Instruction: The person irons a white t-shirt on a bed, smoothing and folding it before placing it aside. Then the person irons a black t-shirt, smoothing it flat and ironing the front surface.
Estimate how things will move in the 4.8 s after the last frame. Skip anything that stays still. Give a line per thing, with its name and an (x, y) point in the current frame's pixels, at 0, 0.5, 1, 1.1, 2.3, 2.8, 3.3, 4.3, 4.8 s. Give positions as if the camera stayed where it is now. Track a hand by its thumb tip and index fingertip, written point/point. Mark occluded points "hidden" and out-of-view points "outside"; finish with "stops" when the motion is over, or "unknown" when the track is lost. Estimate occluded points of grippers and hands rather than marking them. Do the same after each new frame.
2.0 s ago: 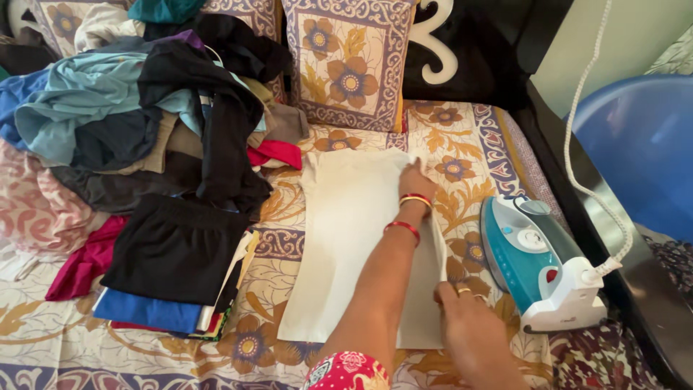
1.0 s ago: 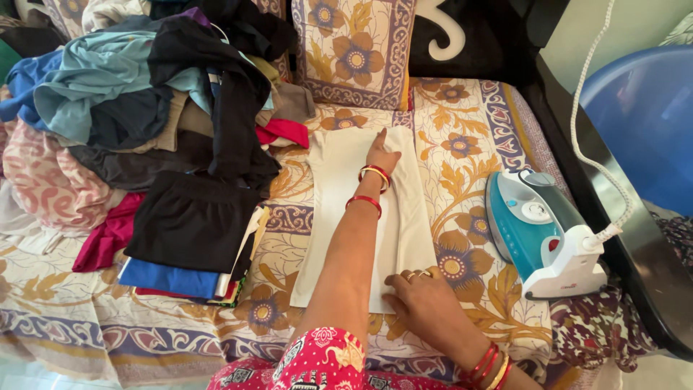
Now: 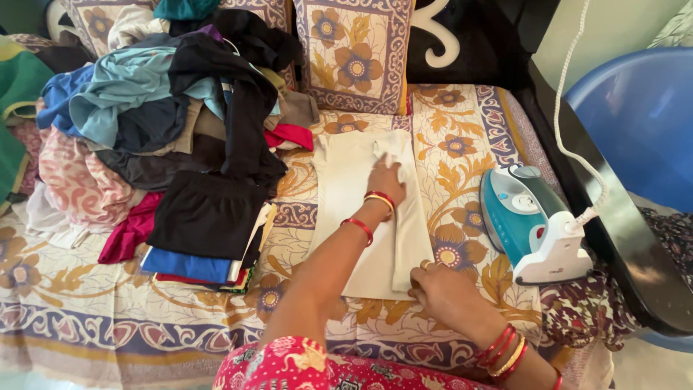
teal and white steam iron: (533, 222) (533, 222) (533, 222) (533, 222) (455, 251) (422, 176) (437, 222) (418, 186) (461, 287)
left hand: (403, 185)/(398, 164) (443, 277)/(432, 237) (451, 321)/(432, 299) (449, 318)/(431, 297) (421, 312)/(409, 298) (421, 308)/(404, 294) (402, 273)/(392, 269) (389, 266)/(380, 257) (394, 271)/(385, 256)
right hand: (413, 294)/(419, 286) (448, 290)/(448, 280) (460, 277)/(466, 273) (464, 271)/(471, 267) (437, 216)/(466, 216) (422, 145)/(436, 142) (427, 187)/(449, 189) (416, 157)/(436, 152) (446, 248)/(483, 231)

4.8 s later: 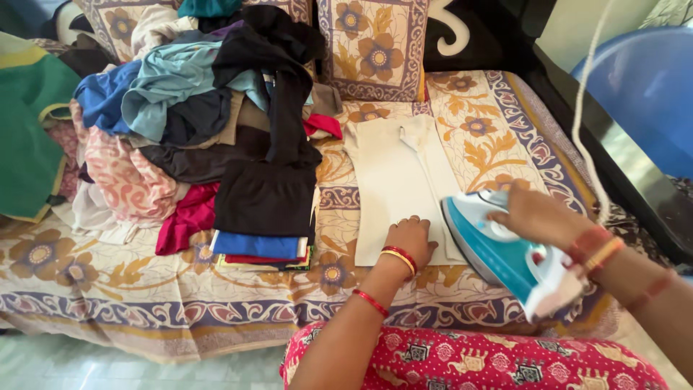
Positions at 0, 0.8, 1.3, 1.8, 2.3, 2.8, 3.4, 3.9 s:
teal and white steam iron: (509, 247) (444, 152) (484, 181) (535, 188) stops
left hand: (434, 244)/(423, 231) (460, 252)/(442, 235) (430, 242)/(410, 217) (383, 216)/(365, 211) (414, 231)/(398, 211) (416, 231)/(401, 208) (418, 230)/(402, 207) (373, 208)/(362, 206)
right hand: (487, 215)/(517, 199) (437, 125)/(453, 120) (476, 150)/(491, 145) (506, 147)/(525, 130) (397, 154)/(410, 136) (431, 146)/(435, 147) (401, 154)/(419, 137) (404, 204)/(411, 187)

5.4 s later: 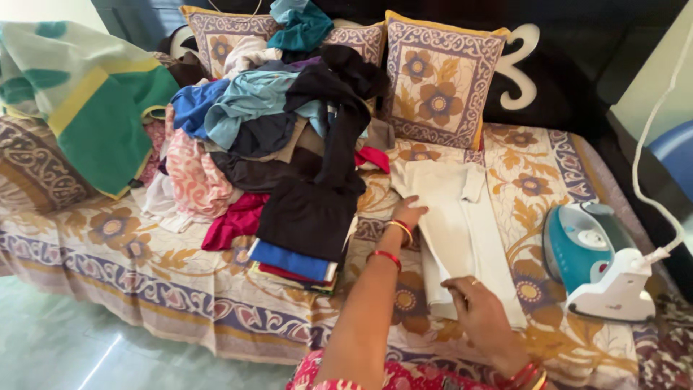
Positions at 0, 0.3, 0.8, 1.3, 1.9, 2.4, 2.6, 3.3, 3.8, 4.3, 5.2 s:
teal and white steam iron: (592, 257) (592, 257) (592, 257) (592, 257) (592, 257) (592, 257) (592, 257) (592, 257) (592, 257) (590, 256) (485, 287)
left hand: (430, 205)/(419, 194) (425, 176)/(421, 168) (467, 192)/(445, 178) (461, 196)/(446, 179) (442, 315)/(439, 282) (461, 325)/(449, 295) (448, 311)/(447, 288) (452, 326)/(450, 305) (477, 358)/(465, 303) (475, 366)/(468, 306) (395, 246)/(394, 230)
right hand: (450, 290)/(445, 283) (458, 296)/(451, 288) (468, 310)/(466, 304) (471, 309)/(469, 305) (496, 299)/(488, 294) (484, 289)/(488, 285) (485, 290)/(486, 289) (480, 309)/(476, 299) (556, 240)/(558, 234) (584, 225)/(601, 219) (492, 272)/(483, 257)

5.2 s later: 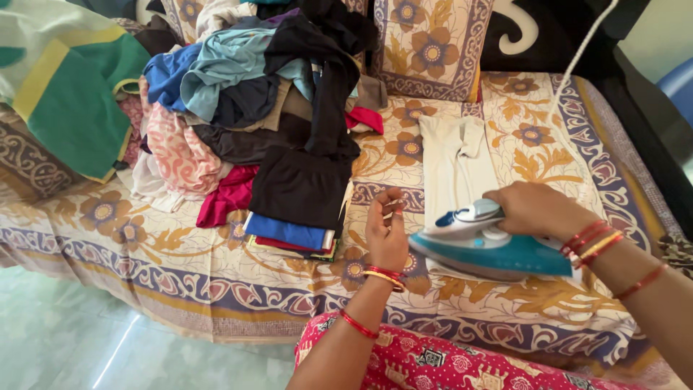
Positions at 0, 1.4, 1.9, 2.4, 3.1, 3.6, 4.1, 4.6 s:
teal and white steam iron: (489, 243) (493, 199) (449, 152) (456, 164) (465, 194) (490, 203) (504, 237) (566, 229)
left hand: (399, 210)/(397, 194) (501, 277)/(478, 256) (488, 300)/(458, 245) (490, 303)/(457, 253) (462, 259)/(450, 253) (460, 275)/(443, 269) (441, 234)/(432, 239) (452, 248)/(441, 226)
right hand: (496, 228)/(487, 214) (508, 182)/(509, 169) (460, 121)/(463, 123) (466, 132)/(470, 131) (474, 172)/(480, 163) (504, 183)/(508, 170) (507, 216)/(499, 206) (584, 210)/(590, 192)

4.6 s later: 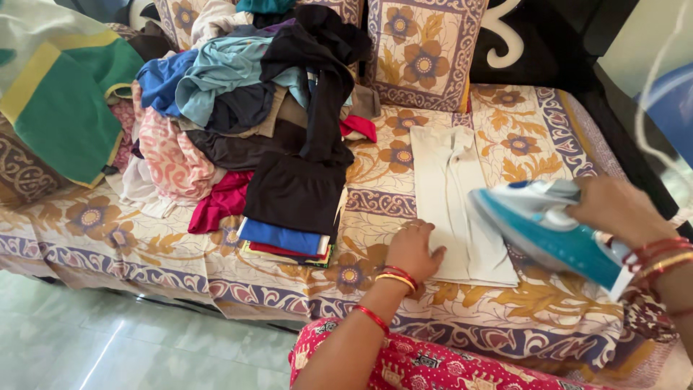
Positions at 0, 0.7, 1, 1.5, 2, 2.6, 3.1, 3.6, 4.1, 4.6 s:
teal and white steam iron: (550, 230) (560, 198) (572, 202) stops
left hand: (442, 249)/(431, 228) (447, 254)/(432, 239) (440, 188)/(428, 172) (432, 167)/(423, 147) (435, 167)/(423, 146) (416, 161)/(420, 150) (410, 151)/(405, 141) (422, 147)/(430, 137) (426, 145)/(433, 137) (437, 161)/(427, 142)
right hand: (567, 211)/(572, 195) (548, 172)/(572, 143) (476, 155)/(483, 138) (438, 149)/(446, 137) (430, 144)/(436, 137) (438, 164)/(435, 162) (436, 167)/(432, 157) (438, 173)/(435, 167) (424, 178)/(430, 177) (439, 168)/(454, 153)

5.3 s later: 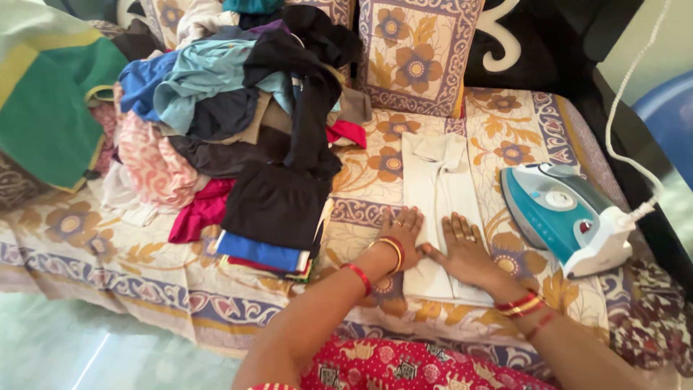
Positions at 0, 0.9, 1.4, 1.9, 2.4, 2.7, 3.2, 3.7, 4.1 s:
white t-shirt: (443, 211) (446, 219) (446, 216) (448, 215) (450, 223) (452, 237) (463, 226) (443, 209) (443, 214)
left hand: (425, 248)/(421, 214) (455, 307)/(456, 269) (457, 305)/(452, 265) (423, 264)/(432, 257) (428, 272)/(435, 263) (428, 284)/(435, 274) (441, 200)/(443, 195) (416, 173)/(424, 163) (418, 177)/(416, 154)
right hand: (427, 249)/(448, 219) (483, 280)/(498, 260) (496, 271)/(485, 267) (507, 283)/(496, 256) (509, 280)/(499, 264) (510, 274)/(504, 255) (510, 202)/(507, 192) (468, 178)/(473, 171) (460, 192)/(464, 173)

